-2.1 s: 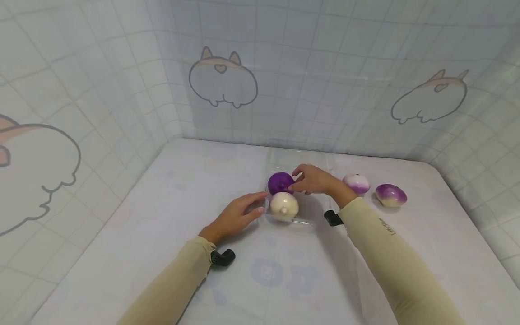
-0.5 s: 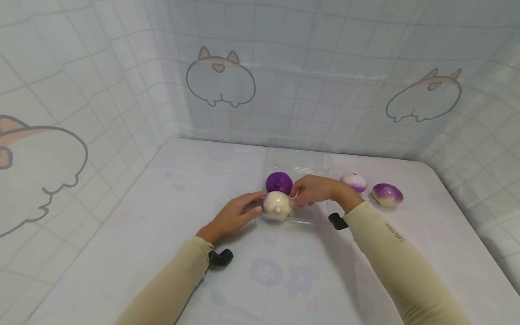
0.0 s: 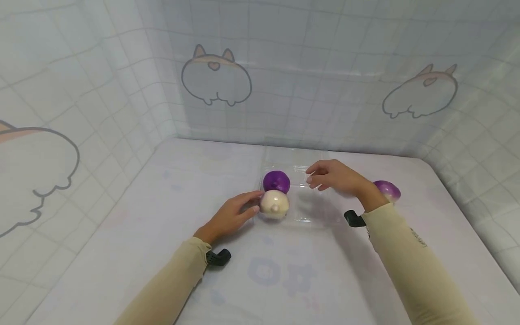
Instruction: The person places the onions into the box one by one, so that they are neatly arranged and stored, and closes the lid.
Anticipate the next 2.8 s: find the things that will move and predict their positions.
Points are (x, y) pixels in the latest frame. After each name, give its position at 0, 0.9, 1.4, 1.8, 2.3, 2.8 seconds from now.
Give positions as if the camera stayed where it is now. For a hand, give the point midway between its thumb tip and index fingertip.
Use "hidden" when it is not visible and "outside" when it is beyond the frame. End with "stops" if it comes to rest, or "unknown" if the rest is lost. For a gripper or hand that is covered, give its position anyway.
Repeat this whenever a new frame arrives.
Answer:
right hand: (302, 179) (338, 175) (346, 180) (366, 179) (400, 181) (412, 183)

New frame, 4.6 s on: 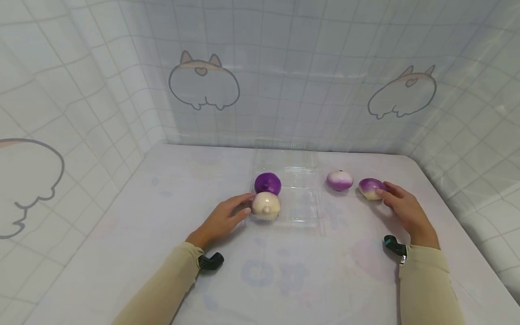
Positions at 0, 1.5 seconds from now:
purple and cream onion: (373, 189) (385, 184)
right hand: (377, 187) (391, 182)

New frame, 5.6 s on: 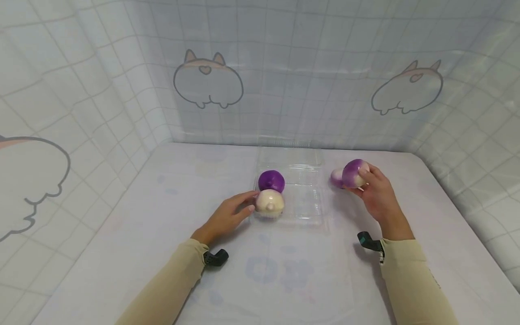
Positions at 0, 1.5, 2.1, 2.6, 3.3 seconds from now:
purple and cream onion: (356, 174) (321, 167) (312, 168) (306, 176) (303, 179)
right hand: (354, 166) (311, 160) (301, 163) (295, 174) (294, 174)

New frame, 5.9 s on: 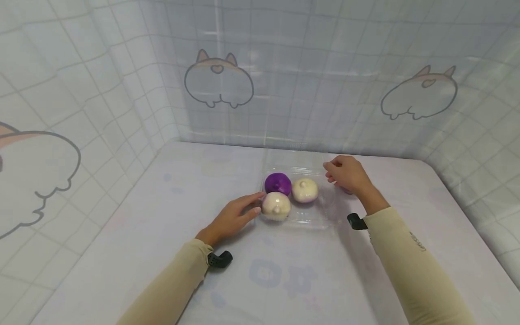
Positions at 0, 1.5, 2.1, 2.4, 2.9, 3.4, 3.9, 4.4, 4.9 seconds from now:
light purple and white onion: (353, 182) (353, 182) (353, 182) (353, 182) (353, 182) (353, 183) (357, 182) (361, 175) (358, 179)
right hand: (320, 167) (366, 163) (378, 167) (372, 173) (362, 175) (355, 179) (361, 178) (364, 170) (361, 172)

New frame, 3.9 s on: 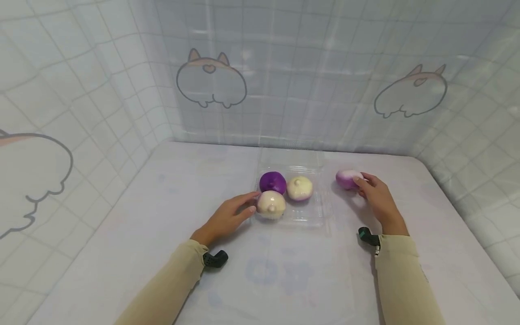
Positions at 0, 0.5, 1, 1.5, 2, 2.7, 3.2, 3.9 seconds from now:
right hand: (353, 175) (356, 168) (353, 170) (355, 169) (357, 166) (353, 163) (343, 165) (344, 163)

